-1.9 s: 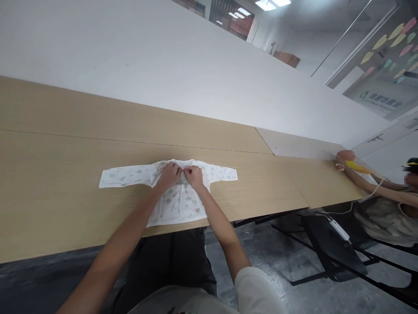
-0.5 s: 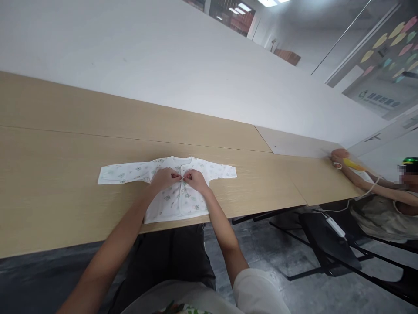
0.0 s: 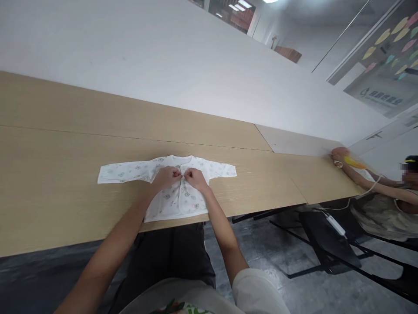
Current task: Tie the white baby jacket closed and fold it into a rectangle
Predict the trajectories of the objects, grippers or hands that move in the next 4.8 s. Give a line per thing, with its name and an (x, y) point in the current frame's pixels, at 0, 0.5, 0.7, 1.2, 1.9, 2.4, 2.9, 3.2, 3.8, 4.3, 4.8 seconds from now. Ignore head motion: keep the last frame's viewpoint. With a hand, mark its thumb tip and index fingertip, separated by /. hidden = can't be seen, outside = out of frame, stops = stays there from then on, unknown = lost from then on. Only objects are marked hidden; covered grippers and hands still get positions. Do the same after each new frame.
left hand: (181, 176)/(177, 179) (182, 175)/(178, 179) (182, 176)/(177, 179) (178, 186)/(177, 191) (180, 188)/(181, 190) (181, 187)/(182, 189) (185, 191)/(188, 190) (179, 168)/(179, 171) (183, 166)/(182, 167) stops
right hand: (187, 176)/(184, 178) (186, 175)/(183, 175) (185, 174)/(183, 172) (184, 187)/(182, 188) (186, 189)/(183, 189) (187, 189)/(182, 185) (178, 168)/(184, 166) (187, 165)/(186, 164) (192, 163)/(190, 160) (186, 165)/(185, 162) (186, 164)/(183, 163)

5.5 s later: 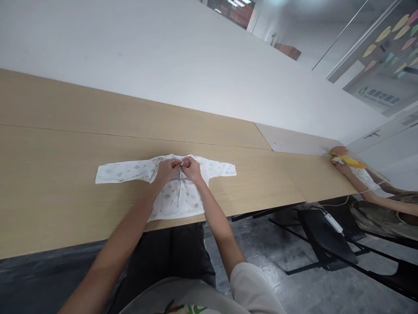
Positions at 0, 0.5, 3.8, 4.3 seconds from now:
left hand: (179, 165)/(182, 164) (179, 164)/(179, 163) (183, 177)/(182, 176) (183, 175)/(183, 176)
right hand: (183, 168)/(181, 162) (183, 165)/(185, 162) (187, 175)/(184, 174) (186, 176)/(183, 172)

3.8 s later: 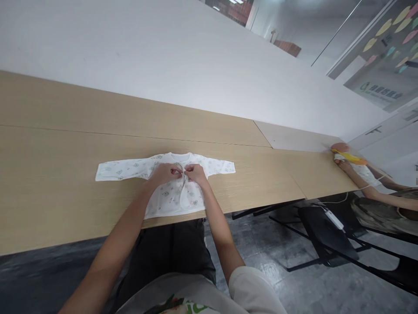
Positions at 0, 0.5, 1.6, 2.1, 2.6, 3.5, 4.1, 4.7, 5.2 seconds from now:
left hand: (182, 174)/(182, 174) (182, 173)/(182, 173) (181, 172)/(178, 172) (180, 173)/(180, 171) (178, 179)/(179, 180) (179, 187)/(181, 187) stops
right hand: (186, 173)/(183, 172) (185, 174)/(182, 170) (183, 175)/(183, 168) (184, 173)/(185, 170) (178, 183)/(182, 178) (180, 191)/(183, 184) (185, 186)/(188, 186) (189, 185)/(184, 185) (188, 185)/(185, 183)

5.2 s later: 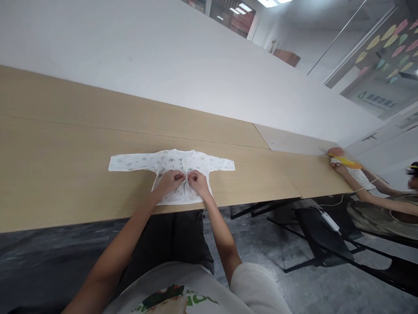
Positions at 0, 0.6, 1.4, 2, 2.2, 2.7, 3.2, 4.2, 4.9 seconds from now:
left hand: (184, 178)/(185, 180) (184, 177)/(186, 179) (180, 178)/(185, 174) (184, 160)/(182, 161) (183, 159)/(182, 161) (185, 159)/(184, 159) (187, 174)/(189, 170) (155, 164)/(155, 157) (154, 160)/(150, 157)
right hand: (190, 179)/(187, 176) (186, 180)/(186, 176) (185, 186)/(186, 185) (184, 200)/(182, 202) (183, 200)/(182, 203) (183, 203)/(181, 205) (183, 196)/(182, 191) (188, 200)/(188, 190) (203, 159)/(202, 158)

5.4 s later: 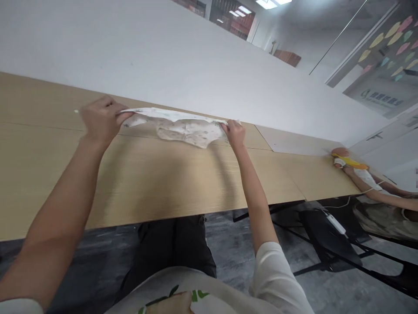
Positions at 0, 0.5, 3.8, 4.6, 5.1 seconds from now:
white patterned baby jacket: (183, 128) (179, 177) stops
left hand: (135, 113)/(127, 111) (119, 187)/(124, 187) (160, 196)/(165, 191) (159, 196)/(163, 190) (146, 198)/(155, 192)
right hand: (219, 125)/(224, 130) (218, 187)/(214, 188) unknown

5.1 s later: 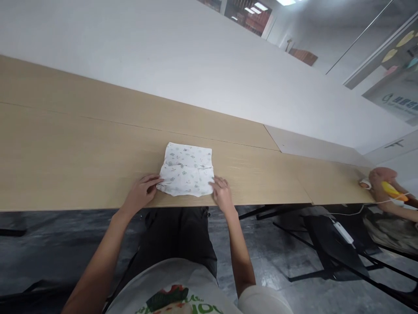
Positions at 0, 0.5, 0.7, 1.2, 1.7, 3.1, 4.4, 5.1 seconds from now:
left hand: (156, 186)/(164, 181) (160, 180)/(162, 182) (162, 162)/(163, 168) (169, 160)/(164, 149) (171, 160)/(164, 149) (166, 163)/(167, 161) (167, 164)/(166, 158) (163, 159)/(164, 155)
right hand: (216, 189)/(207, 184) (217, 187)/(212, 185) (217, 169)/(214, 168) (211, 164)/(211, 156) (213, 164)/(214, 158) (215, 168)/(213, 167) (214, 168)/(213, 164) (215, 167)/(214, 163)

